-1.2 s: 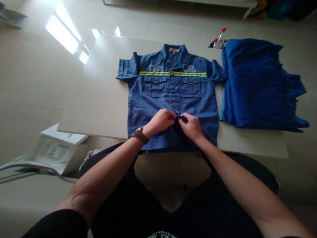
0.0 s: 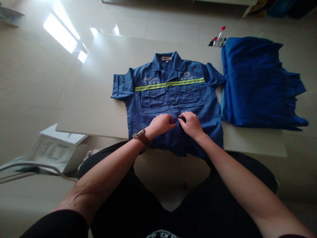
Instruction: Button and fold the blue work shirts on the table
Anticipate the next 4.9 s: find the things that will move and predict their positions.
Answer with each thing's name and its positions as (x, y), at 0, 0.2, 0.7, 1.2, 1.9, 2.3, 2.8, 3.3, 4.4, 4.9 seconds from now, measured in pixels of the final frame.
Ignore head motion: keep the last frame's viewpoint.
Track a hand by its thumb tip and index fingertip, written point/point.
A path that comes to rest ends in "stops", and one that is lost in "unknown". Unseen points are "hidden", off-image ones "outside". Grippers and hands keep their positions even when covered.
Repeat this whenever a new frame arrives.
blue work shirt with yellow reflective stripe: (171, 106) (171, 106) (169, 107) (169, 107) (170, 107) (170, 107) (171, 109) (171, 112) stops
left hand: (175, 125)/(172, 125) (177, 125)/(172, 123) (171, 121)/(173, 120) (170, 122)/(172, 123) (170, 122)/(172, 124) (170, 123)/(173, 126) (171, 128)/(175, 130) (173, 135)/(171, 131) (170, 122)/(173, 122) (170, 119)/(173, 118)
right hand: (179, 119)/(178, 120) (178, 119)/(178, 121) (175, 117)/(176, 119) (175, 118)/(177, 122) (177, 121)/(176, 122) (177, 122)/(177, 122) (182, 119)/(181, 120) (188, 115)/(190, 117) (175, 123)/(175, 118) (178, 118)/(176, 120)

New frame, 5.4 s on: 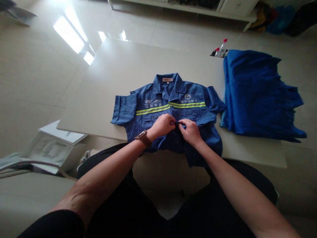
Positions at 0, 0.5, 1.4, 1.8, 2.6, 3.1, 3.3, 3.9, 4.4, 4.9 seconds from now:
blue work shirt with yellow reflective stripe: (172, 120) (173, 120) (172, 123) (170, 125) (172, 127) (172, 128) (172, 128) (173, 128) (168, 118) (164, 109)
left hand: (172, 126)/(175, 128) (173, 127)/(176, 128) (176, 125)/(169, 124) (167, 121)/(169, 120) (172, 126)/(174, 128) (172, 126)/(175, 128) (173, 126)/(175, 129) (173, 127)/(170, 118) (160, 117)/(155, 98) (166, 127)/(167, 112)
right hand: (178, 124)/(176, 125) (179, 123)/(177, 125) (191, 126)/(193, 128) (190, 119)/(190, 120) (179, 126)/(176, 125) (178, 125)/(177, 125) (177, 125)/(178, 124) (187, 116)/(186, 121) (177, 116)/(178, 105) (197, 123)/(196, 114)

